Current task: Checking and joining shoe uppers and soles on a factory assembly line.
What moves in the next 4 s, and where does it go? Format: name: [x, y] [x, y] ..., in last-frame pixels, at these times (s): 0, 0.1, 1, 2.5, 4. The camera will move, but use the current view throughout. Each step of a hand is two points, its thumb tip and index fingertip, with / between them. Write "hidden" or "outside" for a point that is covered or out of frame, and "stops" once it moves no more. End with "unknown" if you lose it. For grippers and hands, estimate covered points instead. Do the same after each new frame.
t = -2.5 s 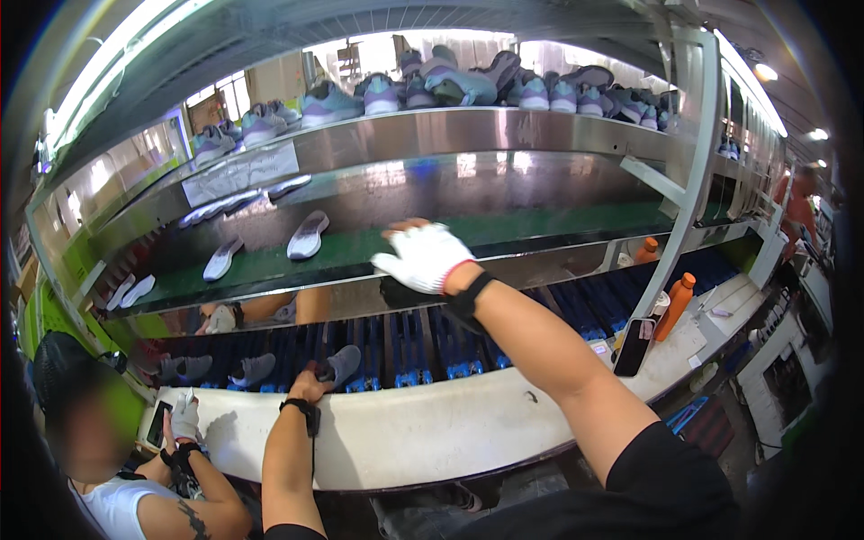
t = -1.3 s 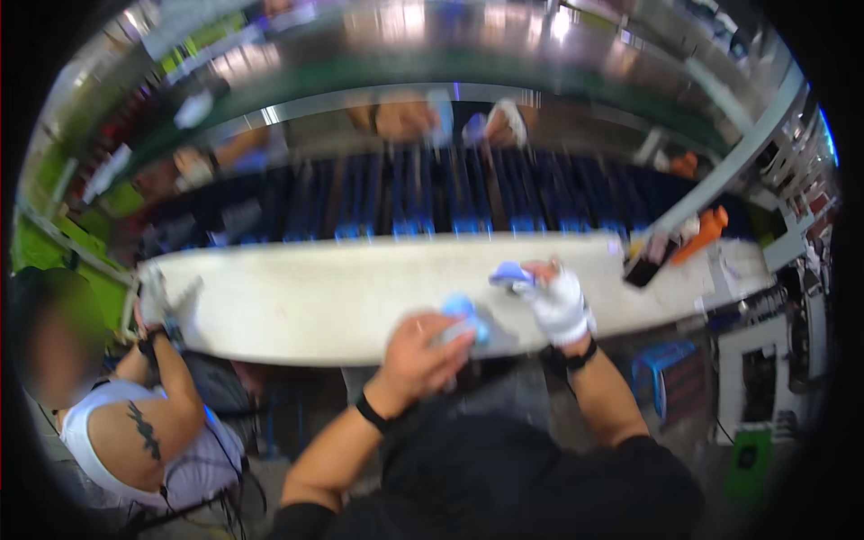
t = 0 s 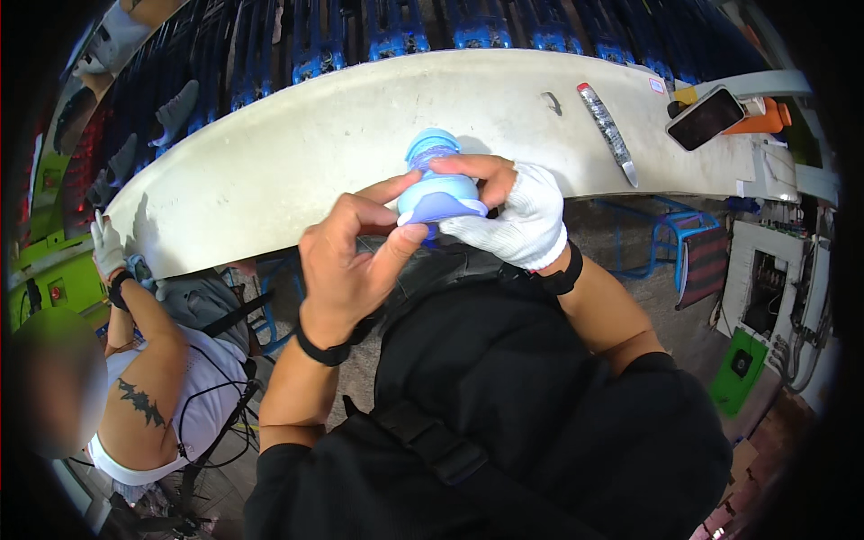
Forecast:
light blue shoe upper: [435, 169] [423, 173] [499, 195] [386, 155] [396, 201]
white and purple sole: [440, 209] [421, 217] [508, 232] [419, 147] [406, 238]
left hand: [427, 224]/[385, 222] [428, 246]/[387, 164] [475, 236]/[477, 180] [424, 204]/[395, 118] [410, 250]/[355, 199]
right hand: [439, 227]/[485, 209] [422, 235]/[461, 215] [475, 272]/[501, 165] [381, 191]/[382, 106] [441, 217]/[433, 164]

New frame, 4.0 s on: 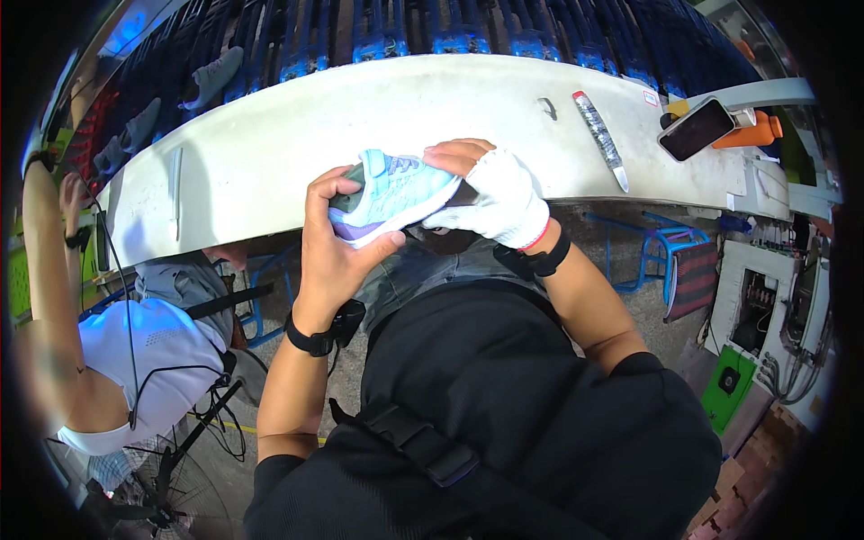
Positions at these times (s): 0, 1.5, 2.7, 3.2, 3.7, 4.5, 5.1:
light blue shoe upper: [394, 189] outside hidden hidden hidden hidden hidden
white and purple sole: [402, 220] outside hidden hidden hidden hidden hidden
light blue shoe upper: [213, 77] [213, 77] [243, 61] [317, 68] [304, 155] [429, 199] [407, 200]
white and purple sole: hidden hidden hidden hidden hidden [457, 245] [442, 226]
left hand: [404, 237]/[356, 184] [405, 155]/[394, 160] [259, 78]/[236, 54] [322, 79]/[313, 56] [386, 132]/[400, 103] [434, 226]/[411, 220] [453, 235]/[411, 229]

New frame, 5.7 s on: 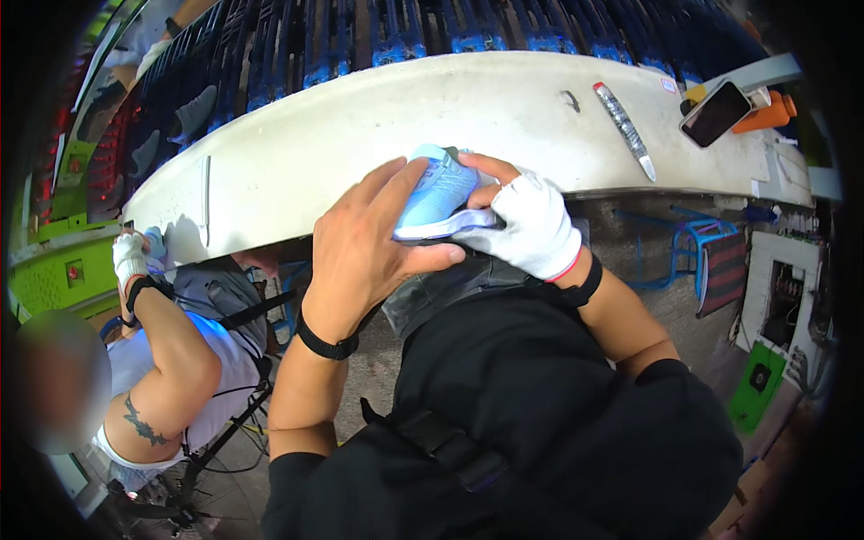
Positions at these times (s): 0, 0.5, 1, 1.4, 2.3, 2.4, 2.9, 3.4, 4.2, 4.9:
light blue shoe upper: [435, 192] [451, 198] [514, 201] [511, 210] [421, 148] [419, 138] [502, 136] [453, 213] [428, 149] hidden
white and purple sole: [445, 227] [458, 230] [536, 234] [534, 248] [477, 131] [466, 126] [527, 128] [467, 248] [445, 170] hidden
left hand: [460, 257]/[414, 165] [446, 247]/[432, 175] [517, 242]/[499, 230] [498, 250]/[486, 220] [449, 180]/[415, 113] [448, 168]/[411, 107] [523, 168]/[489, 100] [472, 281]/[444, 185] [362, 154]/[347, 143] [350, 147]/[348, 150]
right hand: [467, 229]/[480, 202] [478, 223]/[490, 186] [517, 262]/[537, 199] [518, 267]/[528, 230] [489, 97]/[473, 75] [497, 82]/[469, 66] [527, 94]/[491, 79] [485, 216]/[475, 162] [464, 142]/[464, 99] unknown

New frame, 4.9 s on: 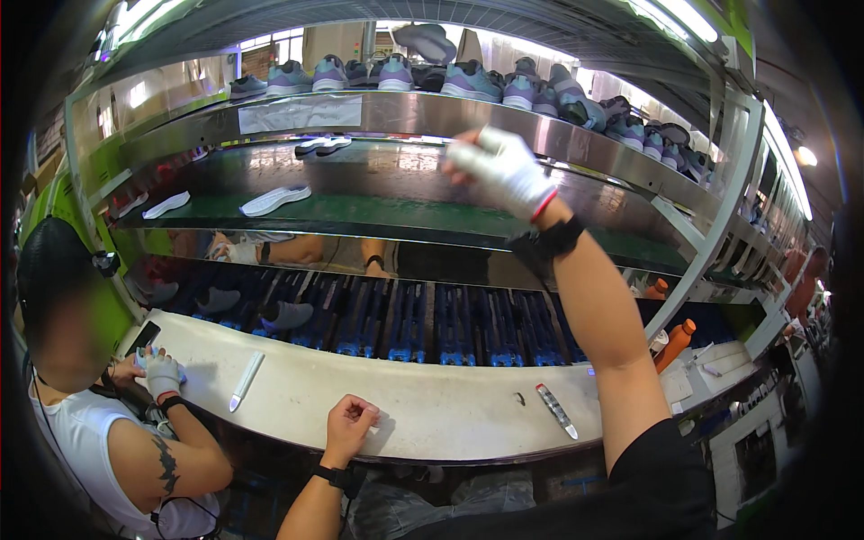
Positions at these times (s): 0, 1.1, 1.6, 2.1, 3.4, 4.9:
light blue shoe upper: [288, 316] [310, 305] [380, 409] [380, 413] [462, 426] [432, 441]
white and purple sole: [275, 200] [275, 200] [275, 200] [291, 199] [465, 454] [427, 463]
left hand: [372, 407]/[370, 408] [309, 312]/[296, 298] [365, 409]/[358, 392] [356, 408]/[348, 398] [455, 463]/[441, 457] [421, 478]/[410, 434]
right hand: [452, 149]/[449, 153] [449, 207]/[465, 211] [399, 220]/[419, 214] [262, 228]/[281, 214] [465, 470]/[477, 455] [439, 469]/[455, 456]

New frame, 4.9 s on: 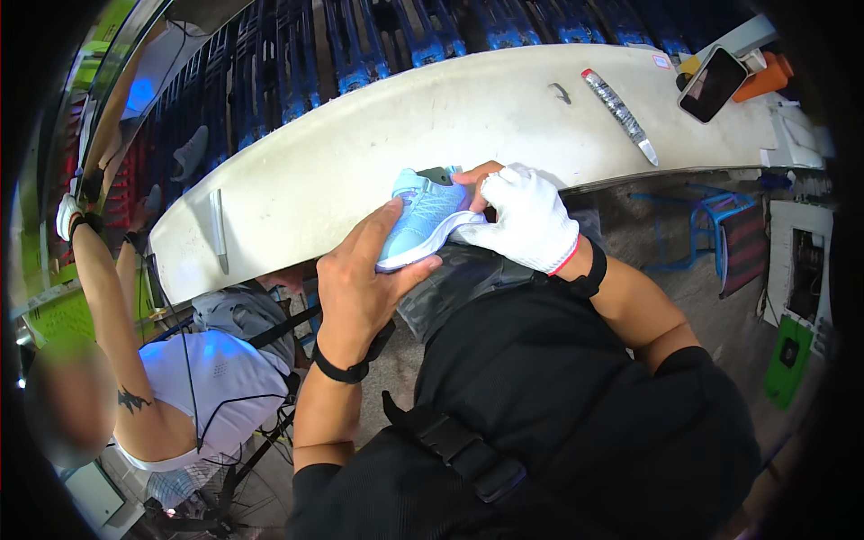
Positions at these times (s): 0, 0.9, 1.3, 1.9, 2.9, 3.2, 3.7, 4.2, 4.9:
light blue shoe upper: [423, 213] [503, 212] [481, 203] [447, 148] [549, 158] [474, 199] [435, 221] [437, 211] [449, 212]
white and purple sole: [435, 240] [518, 253] [492, 234] [473, 139] [558, 152] [484, 232] [441, 255] [436, 252] [460, 256]
left hand: [436, 262]/[396, 203] [504, 261]/[477, 234] [441, 237]/[442, 206] [469, 186]/[425, 121] [520, 178]/[523, 140] [468, 300]/[469, 174] [469, 272]/[414, 199] [482, 275]/[413, 187] [461, 259]/[437, 202]
right hand: [463, 231]/[480, 206] [510, 282]/[518, 242] [574, 134]/[536, 148] [477, 99]/[461, 89] [568, 126]/[555, 118] [498, 219]/[501, 169] [476, 247]/[457, 221] [463, 261]/[473, 253] [467, 260]/[452, 174]

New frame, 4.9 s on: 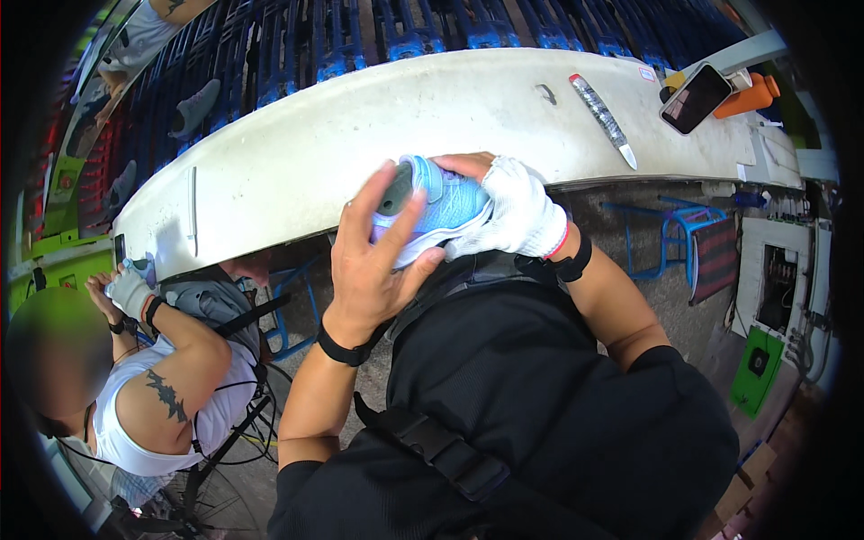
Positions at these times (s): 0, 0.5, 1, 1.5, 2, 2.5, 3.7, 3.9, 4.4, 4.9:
light blue shoe upper: [432, 198] [423, 203] [418, 182] hidden hidden hidden hidden hidden hidden hidden
white and purple sole: [443, 240] [455, 230] [431, 212] hidden hidden hidden hidden hidden hidden hidden
light blue shoe upper: [196, 108] [196, 108] [196, 108] [196, 108] [196, 108] [208, 111] [347, 145] [417, 156] [412, 172] [441, 166]
white and purple sole: hidden hidden [88, 58] [88, 58] [88, 58] hidden [102, 41] [129, 7] [532, 156] [470, 199]
left hand: [441, 246]/[424, 184] [443, 231]/[386, 173] [381, 182]/[373, 152] [330, 146]/[328, 143] [333, 137]/[325, 132] [221, 124]/[204, 107] [430, 120]/[429, 97] [469, 139]/[459, 96] [425, 188]/[415, 184] [470, 215]/[434, 206]
right hand: [446, 249]/[437, 162] [446, 239]/[439, 171] [453, 229]/[451, 162] unknown

